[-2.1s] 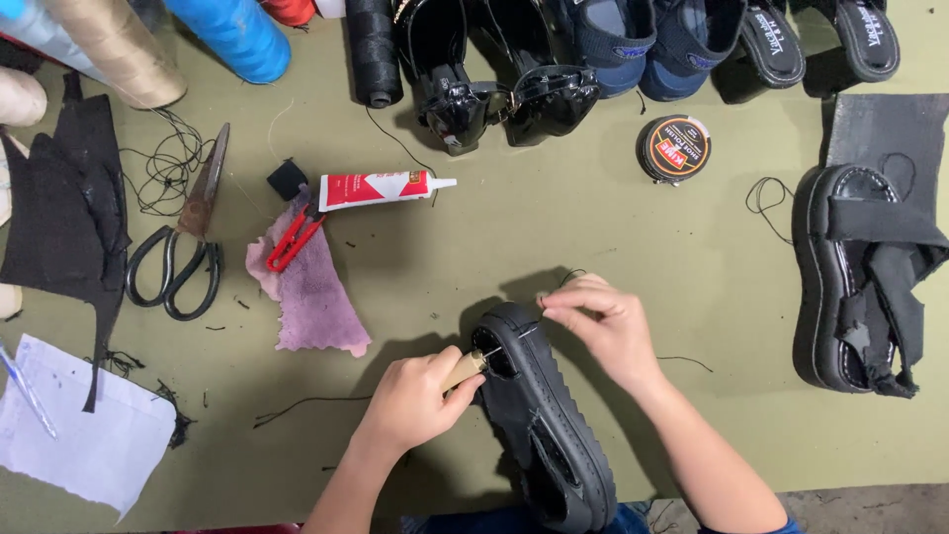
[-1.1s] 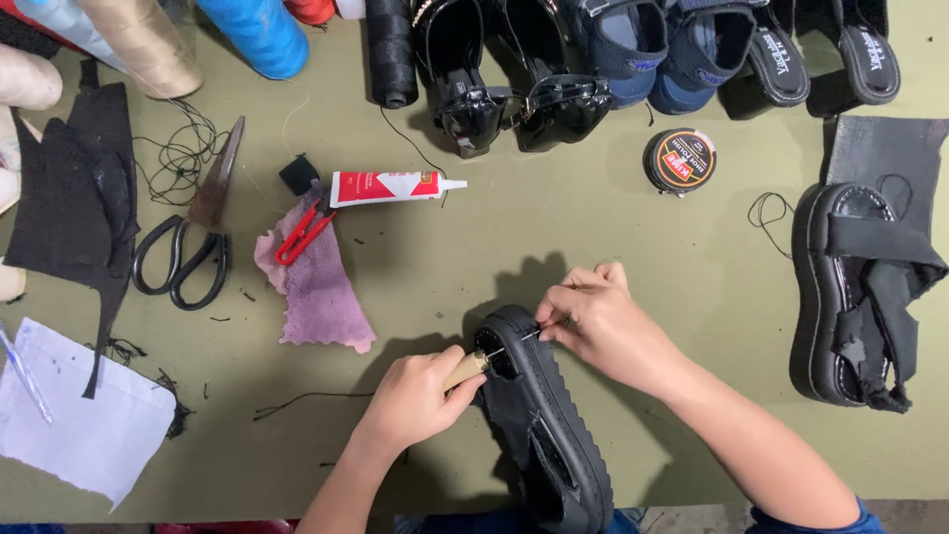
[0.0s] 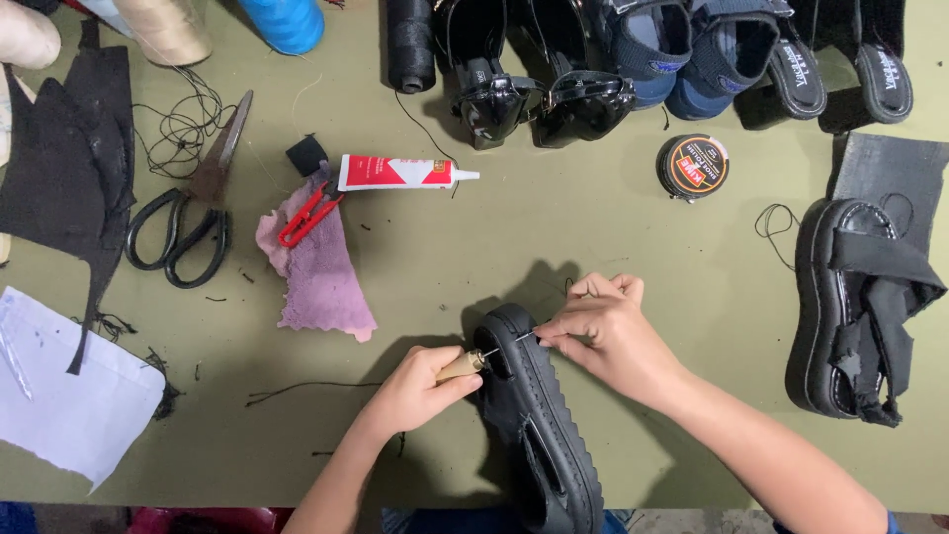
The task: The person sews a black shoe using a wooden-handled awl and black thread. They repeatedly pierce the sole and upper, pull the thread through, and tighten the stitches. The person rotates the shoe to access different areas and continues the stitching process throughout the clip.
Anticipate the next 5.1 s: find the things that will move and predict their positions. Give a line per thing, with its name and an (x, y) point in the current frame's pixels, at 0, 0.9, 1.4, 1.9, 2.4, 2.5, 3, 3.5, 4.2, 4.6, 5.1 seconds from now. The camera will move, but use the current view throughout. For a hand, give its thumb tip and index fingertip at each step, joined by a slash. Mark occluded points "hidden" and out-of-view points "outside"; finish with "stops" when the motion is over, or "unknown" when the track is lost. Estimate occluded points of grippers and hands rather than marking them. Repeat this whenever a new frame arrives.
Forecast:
black platform sandal: (538, 421) (550, 431) (541, 427) (542, 427) (542, 428) (542, 428) (540, 430) (535, 432) (531, 443) (538, 435) (539, 426)
wooden-handled awl: (463, 365) (480, 378) (484, 381) (486, 383) (480, 391) (479, 393) (471, 399) (464, 414) (452, 420) (445, 435) (439, 448)
left hand: (473, 376)/(447, 393) (487, 393)/(456, 399) (491, 393)/(477, 410) (486, 395)/(481, 418) (476, 398)/(475, 426) (473, 398)/(479, 430) (478, 411)/(470, 430) (455, 406)/(465, 445) (458, 433)/(448, 446) (452, 449)/(438, 471) (450, 462)/(424, 480)
right hand: (545, 336)/(542, 341) (560, 349)/(537, 340) (508, 398)/(536, 332) (515, 383)/(535, 330) (512, 386)/(530, 330) (512, 386)/(530, 331) (511, 385)/(531, 333) (506, 390)/(525, 336) (499, 399)/(518, 342) (518, 382)/(537, 344) (520, 401)/(569, 321)

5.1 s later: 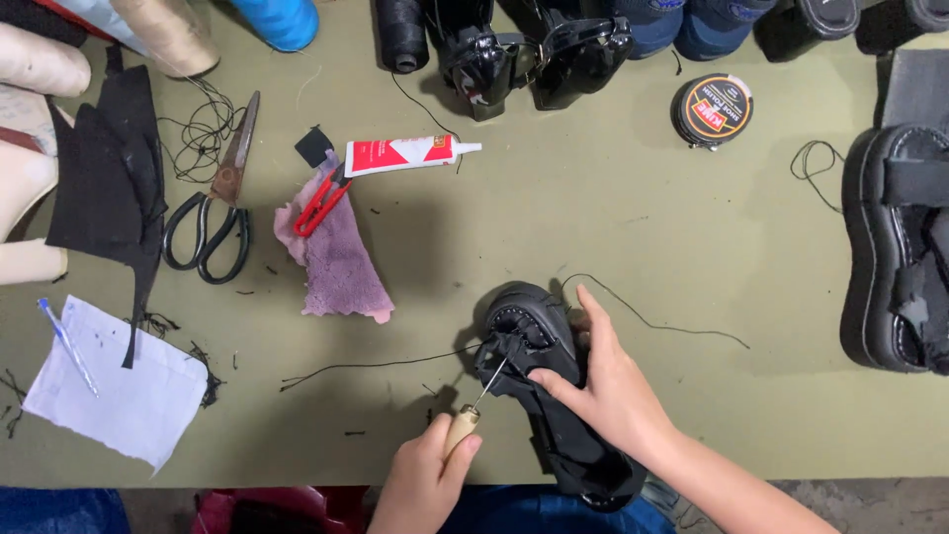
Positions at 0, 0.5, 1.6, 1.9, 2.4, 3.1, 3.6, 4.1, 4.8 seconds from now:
black platform sandal: (558, 396) (562, 389) (548, 396) (544, 394) (542, 393) (574, 399) (569, 408) (580, 397) (585, 364)
wooden-handled awl: (463, 426) (440, 474) (457, 381) (453, 379) (455, 382) (89, 472) (505, 281) (519, 289) (467, 332)
black stitching thread: (581, 274) (581, 274) (581, 274) (581, 274) (581, 274) (594, 277) (608, 297) (613, 317) (634, 307)
left hand: (474, 438)/(450, 457) (460, 483)/(437, 500) (462, 390)/(424, 408) (459, 387)/(420, 406) (460, 389)/(418, 406) (84, 509)/(144, 501) (517, 294)/(531, 272) (533, 302)/(537, 280) (511, 345)/(507, 359)
right hand: (535, 371)/(583, 288) (557, 377)/(586, 326) (544, 388)/(577, 333) (538, 386)/(573, 330) (538, 385)/(571, 330) (563, 378)/(619, 304) (567, 381)/(639, 306) (604, 337)/(623, 353) (633, 348)/(621, 364)

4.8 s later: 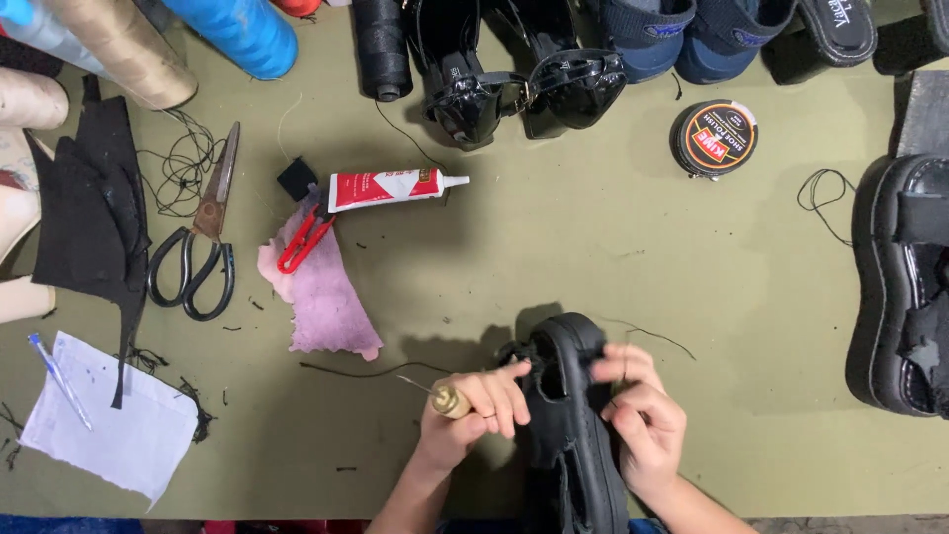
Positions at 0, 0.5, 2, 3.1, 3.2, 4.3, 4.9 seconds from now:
black platform sandal: (569, 430) (562, 429) (562, 429) (562, 429) (562, 429) (562, 429) (534, 439)
wooden-handled awl: (446, 399) (434, 390) (443, 370) (439, 365) (438, 365) (276, 400) (470, 313)
black stitching thread: (623, 365) (635, 430) (684, 382) (591, 459) (588, 459) (606, 444) (590, 457)
left hand: (491, 415)/(488, 426) (466, 405)/(467, 417) (474, 384)/(465, 405) (471, 381)/(462, 402) (471, 381)/(462, 402) (311, 402)/(292, 359) (491, 339)/(525, 301)
right hand: (620, 411)/(608, 424) (704, 460)/(692, 480) (788, 367)/(774, 370) outside outside outside outside

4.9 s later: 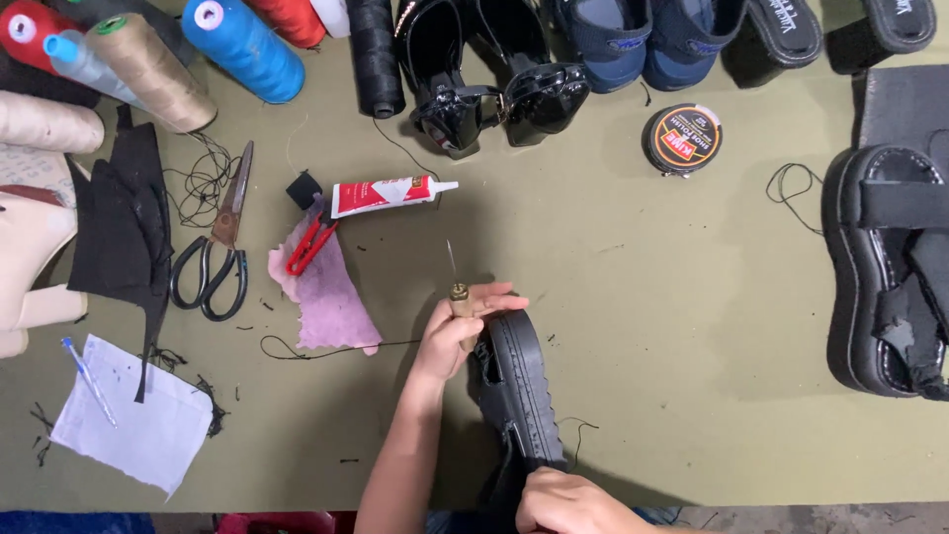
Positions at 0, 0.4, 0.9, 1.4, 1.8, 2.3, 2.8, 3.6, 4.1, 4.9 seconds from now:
black platform sandal: (519, 415) (520, 415) (523, 420) (522, 425) (557, 427) (574, 425) (574, 422) (573, 389) (572, 384) (574, 372)
wooden-handled awl: (461, 303) (463, 303) (463, 304) (464, 303) (491, 320) (499, 323) (453, 377) (567, 449) (563, 444) (580, 427)
black stitching thread: (577, 438) (583, 431) (585, 430) (582, 487) (685, 382) (691, 388) (700, 396) (700, 396) (700, 396) (626, 334)
left hand: (481, 326)/(512, 291) (482, 330)/(511, 294) (484, 328)/(513, 312) (485, 328)/(511, 303) (510, 334)/(531, 320) (512, 332)/(530, 314) (471, 383)/(479, 349) (564, 431)/(569, 429) (559, 422)/(560, 424) (585, 412)/(575, 408)
right hand: (526, 528)/outside (546, 512)/(581, 526) (586, 505)/(596, 518) (625, 506)/(629, 514) (802, 423)/(789, 437) (756, 431)/(766, 416) (577, 407)/(579, 359) (602, 385)/(597, 378) (595, 351)/(576, 340) (631, 296)/(617, 317)

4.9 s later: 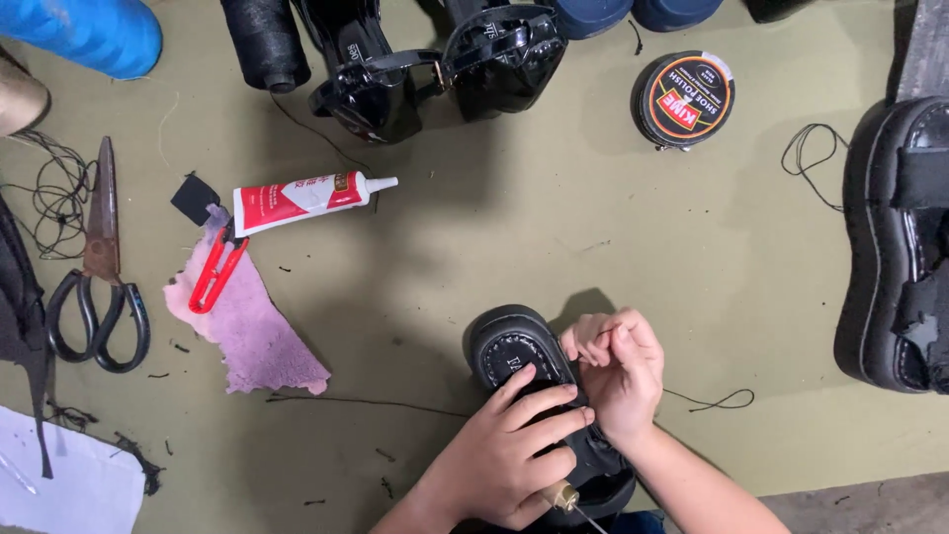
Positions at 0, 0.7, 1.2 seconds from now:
wooden-handled awl: (562, 495) (436, 438) (367, 456)
black stitching thread: (608, 335) (610, 360) (603, 365)
left hand: (567, 482)/(555, 463) (475, 460)/(483, 467) (418, 467)/(425, 474)
right hand: (618, 329)/(601, 353) (633, 354)/(615, 372) (638, 359)/(618, 379)

